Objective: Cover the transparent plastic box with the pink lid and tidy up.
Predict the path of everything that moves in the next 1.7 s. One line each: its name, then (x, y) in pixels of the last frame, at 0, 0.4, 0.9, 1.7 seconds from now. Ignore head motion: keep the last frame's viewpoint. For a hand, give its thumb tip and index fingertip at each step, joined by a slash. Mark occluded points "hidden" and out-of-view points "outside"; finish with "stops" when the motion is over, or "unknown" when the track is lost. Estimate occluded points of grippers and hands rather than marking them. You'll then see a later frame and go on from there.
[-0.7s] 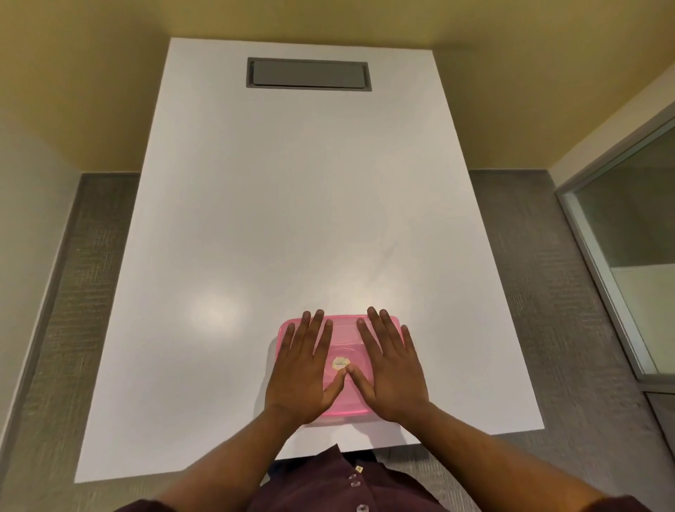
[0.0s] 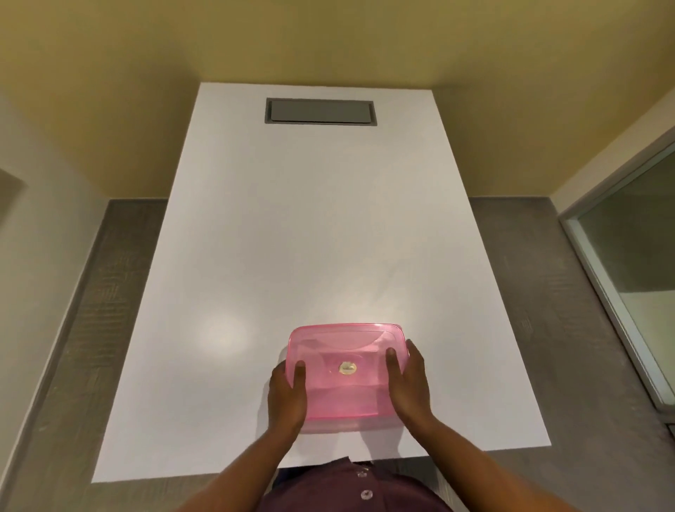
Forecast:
plastic box with pink lid: (347, 373) (343, 334) (332, 269) (330, 254)
left hand: (299, 363)/(290, 360) (294, 322)/(292, 323) (280, 253)/(283, 261) (285, 248)/(275, 254)
right hand: (390, 348)/(406, 338) (386, 308)/(396, 306) (370, 245)/(372, 253) (359, 244)/(386, 237)

